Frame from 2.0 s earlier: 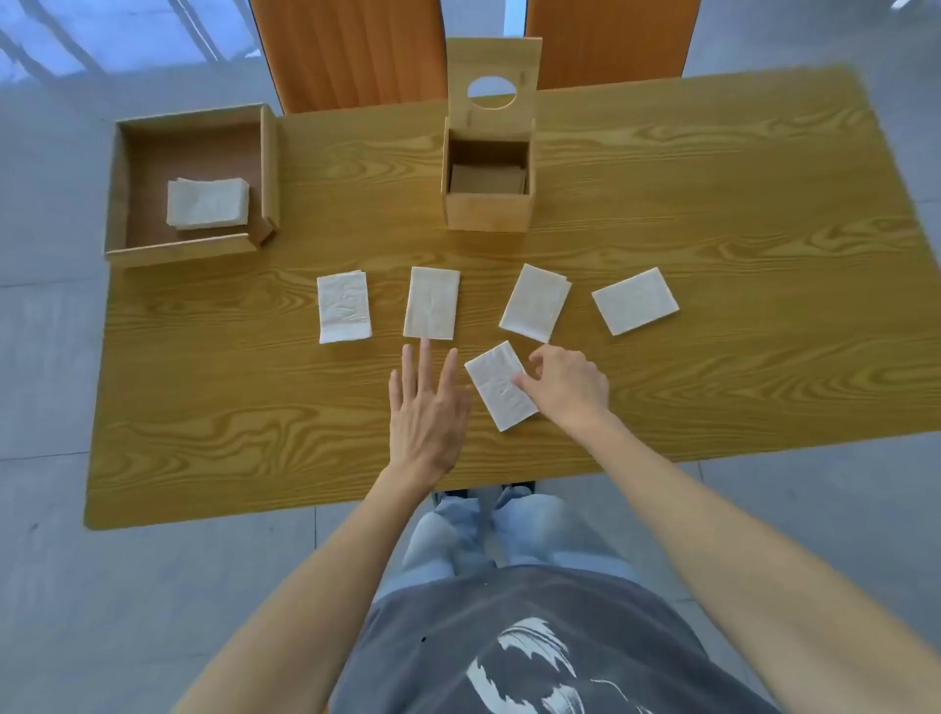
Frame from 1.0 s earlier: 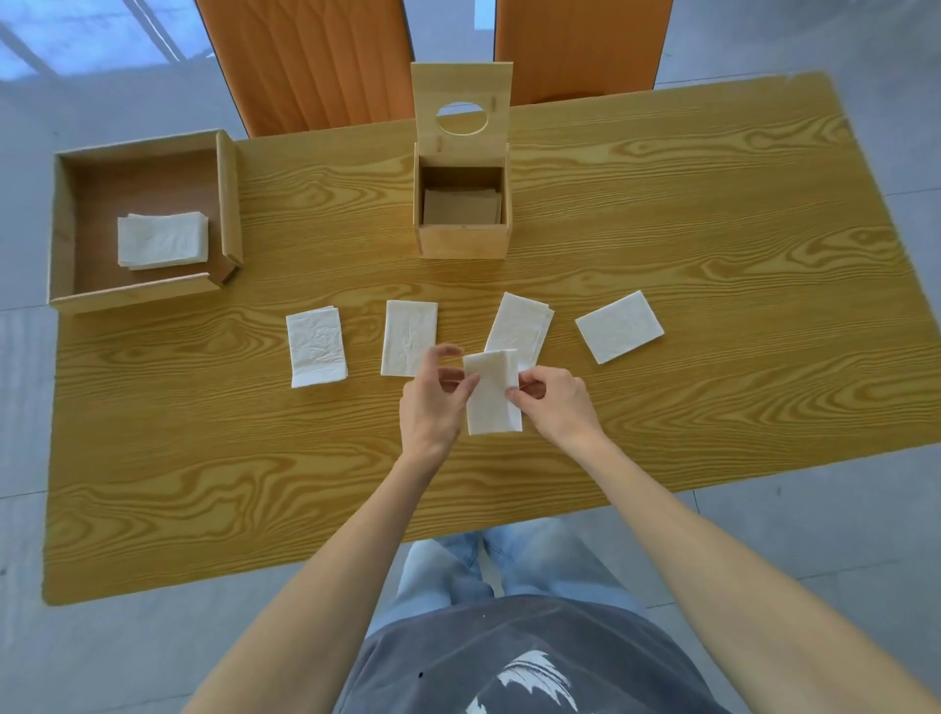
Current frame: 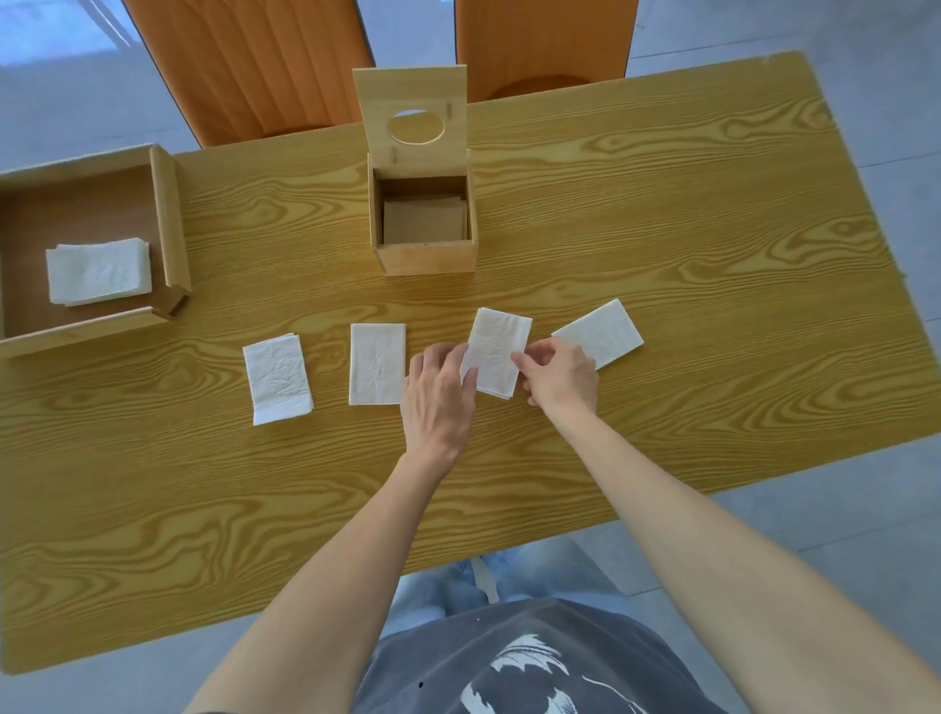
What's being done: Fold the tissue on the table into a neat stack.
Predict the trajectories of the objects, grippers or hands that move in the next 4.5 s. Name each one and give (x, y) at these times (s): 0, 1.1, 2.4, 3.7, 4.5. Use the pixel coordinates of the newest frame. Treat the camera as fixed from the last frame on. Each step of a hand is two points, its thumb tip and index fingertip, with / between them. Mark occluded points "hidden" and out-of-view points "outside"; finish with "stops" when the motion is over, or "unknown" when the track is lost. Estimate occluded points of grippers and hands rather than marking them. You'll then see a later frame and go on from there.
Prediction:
folded white tissue: (603, 333) (568, 302) (481, 356) hidden hidden
folded white tissue: (376, 364) (376, 364) (380, 362) (464, 355) (469, 360)
left hand: (472, 368)/(461, 343) (476, 369)/(467, 364) (372, 366)/(330, 355) (451, 358)/(439, 358) (455, 367)/(447, 362)
right hand: (511, 350)/(523, 354) (587, 308)/(597, 301) (487, 354)/(505, 350) (492, 350)/(491, 355) (484, 349)/(495, 350)

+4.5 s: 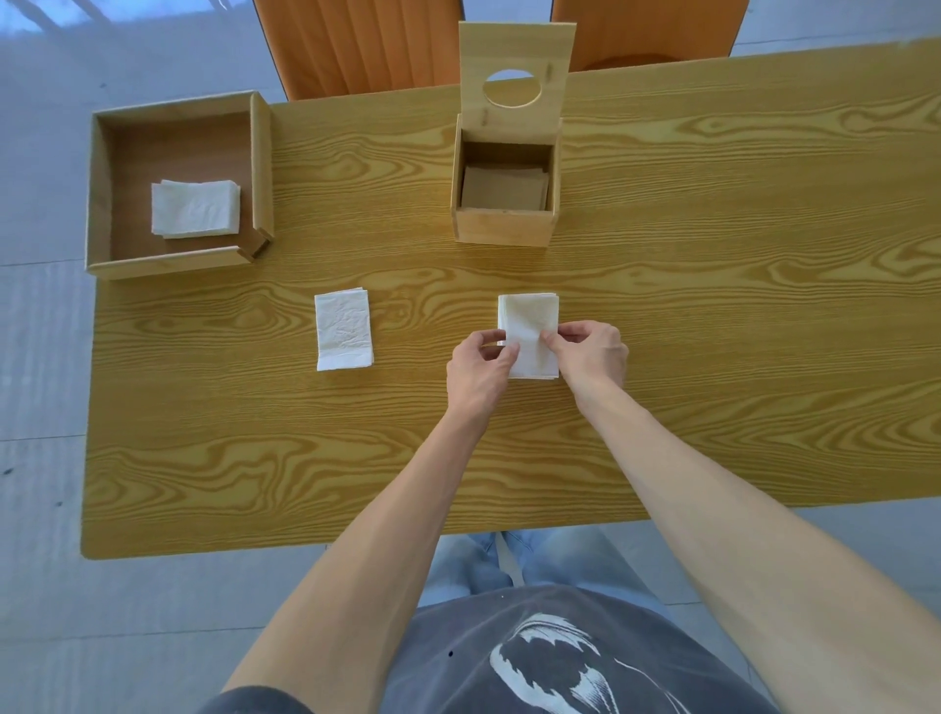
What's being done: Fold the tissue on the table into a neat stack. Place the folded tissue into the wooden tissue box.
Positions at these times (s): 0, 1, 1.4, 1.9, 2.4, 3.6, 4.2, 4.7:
folded white tissue: (344, 328) (343, 327) (357, 329) (445, 300) (523, 332) (523, 334) (513, 343) (503, 334)
left hand: (516, 340)/(508, 334) (343, 333)/(311, 334) (355, 335)/(327, 332) (429, 303)/(426, 304) (506, 326)/(501, 327) (499, 332)/(477, 329) (505, 365)/(483, 373) (520, 356)/(484, 346)
right hand: (547, 326)/(557, 330) (540, 324)/(553, 328) (541, 324)/(553, 328) (541, 325)/(551, 331) (551, 326)/(552, 329) (554, 300)/(564, 291) (528, 307)/(519, 280) (515, 325)/(506, 306)

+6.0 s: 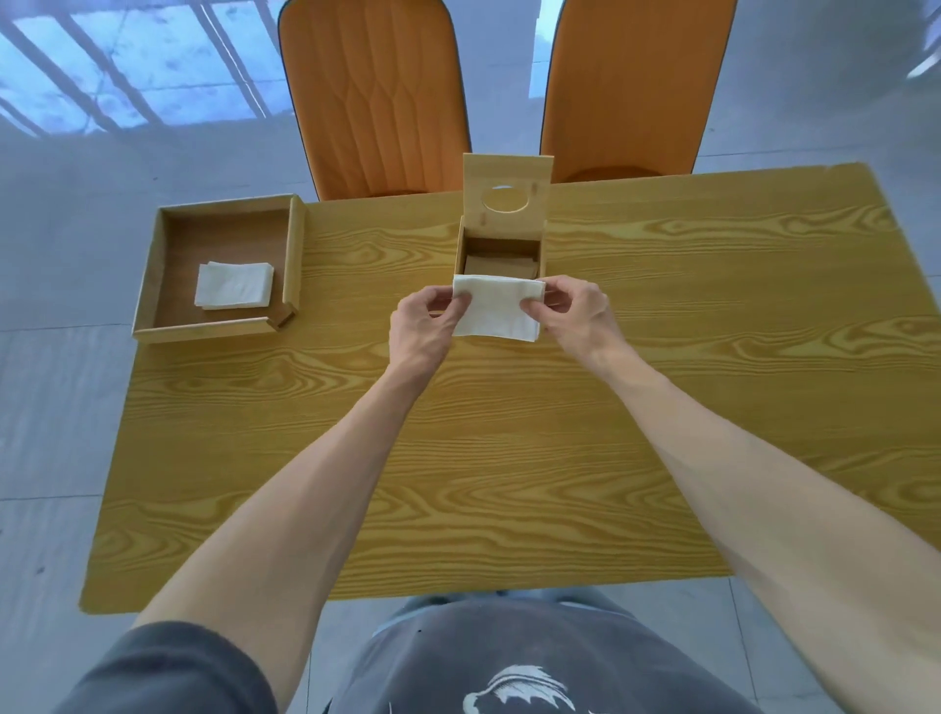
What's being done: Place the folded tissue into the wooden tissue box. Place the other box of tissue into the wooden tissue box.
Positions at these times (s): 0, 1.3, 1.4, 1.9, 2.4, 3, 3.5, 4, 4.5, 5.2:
folded white tissue: (497, 308) (496, 273) stops
left hand: (467, 290)/(460, 292) (474, 259)/(461, 271) (470, 267)/(460, 274) (464, 267)/(444, 232) (451, 242)/(429, 252) (289, 292)/(275, 300) (173, 300)/(164, 304) (185, 275)/(172, 272) (199, 271)/(187, 265) (206, 270)/(208, 269)
right hand: (525, 301)/(530, 291) (543, 253)/(535, 258) (541, 258)/(534, 260) (528, 261)/(528, 251) (510, 240)/(531, 239) (380, 266)/(402, 248) (261, 276)/(282, 260) (239, 270)/(252, 259) (254, 278)/(257, 282) (251, 277)/(251, 279)

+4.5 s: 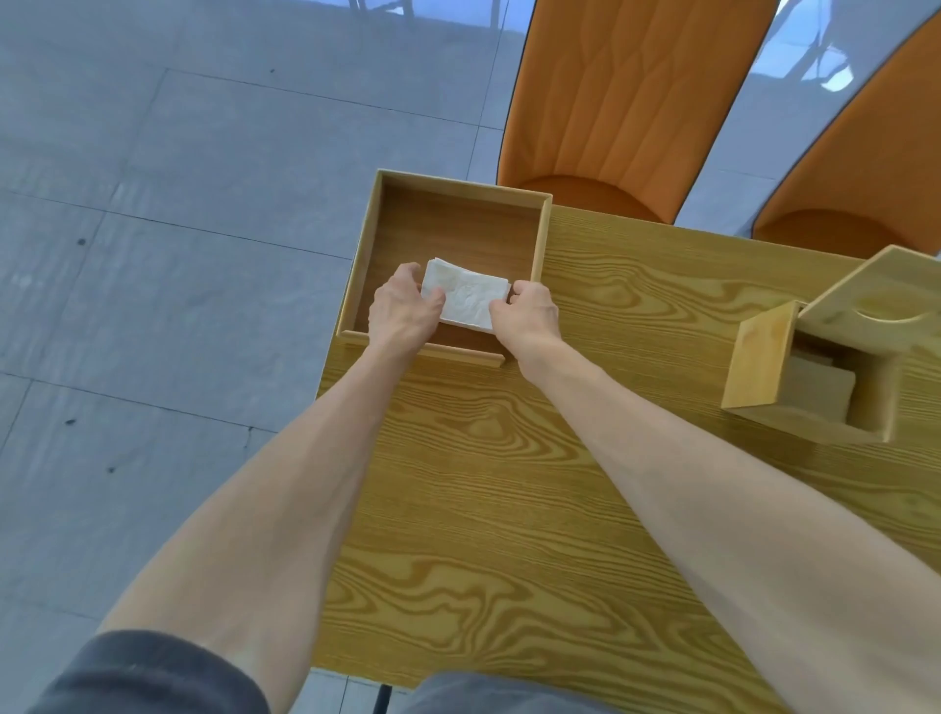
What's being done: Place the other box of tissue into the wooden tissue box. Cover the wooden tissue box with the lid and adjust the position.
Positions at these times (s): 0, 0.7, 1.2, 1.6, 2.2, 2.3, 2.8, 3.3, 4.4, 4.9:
stack of white tissues: (465, 294) (473, 297) (507, 298) (619, 331) (832, 397) (858, 405) (857, 388) (838, 393) (856, 404) (856, 404)
wooden tissue box lid with oval hole: (885, 300) (885, 300) (885, 300) (885, 300) (885, 300) (885, 300) (885, 300) (885, 300) (912, 310) (922, 351)
left hand: (439, 282)/(413, 263) (449, 284)/(439, 274) (488, 288)/(485, 277) (608, 322)/(608, 311) (800, 371)/(781, 366) (826, 377)/(797, 371) (828, 351)/(796, 343) (804, 367)/(784, 353) outside/(933, 228) (927, 330)/(922, 316)
right hand: (502, 307)/(496, 308) (504, 308)/(493, 304) (542, 291)/(539, 296) (663, 329)/(642, 333) (894, 402)/(877, 389) (919, 407)/(908, 396) (916, 374)/(892, 386) (884, 389)/(879, 392) outside outside

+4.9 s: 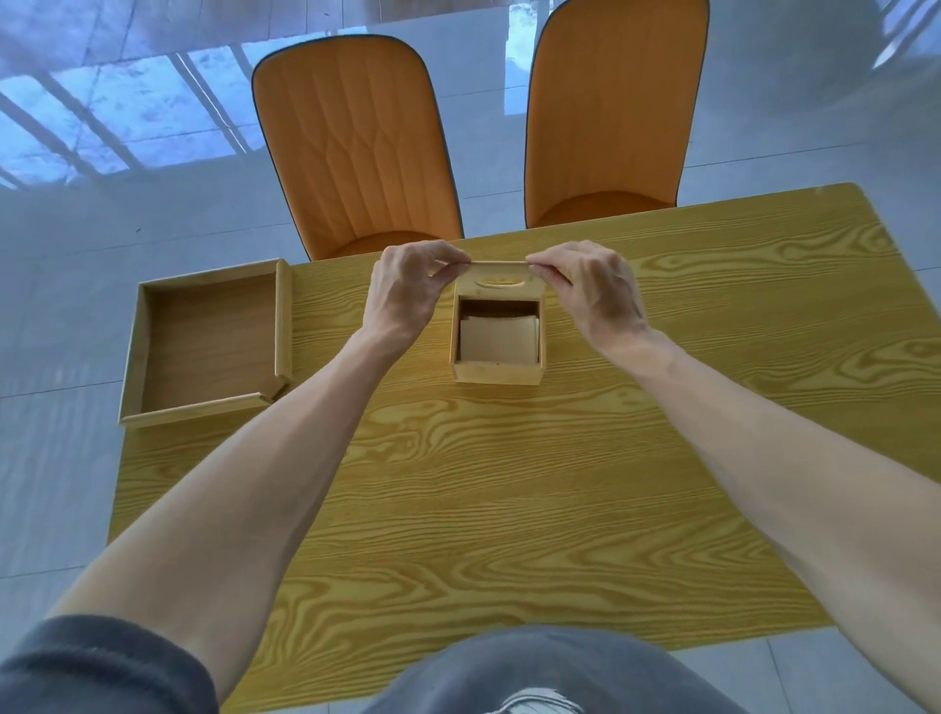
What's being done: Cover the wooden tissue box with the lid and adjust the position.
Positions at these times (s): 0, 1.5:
wooden tissue box lid with oval hole: (500, 280) (489, 317)
left hand: (463, 266)/(465, 258) (478, 360)/(448, 307)
right hand: (538, 268)/(536, 256) (517, 362)/(544, 307)

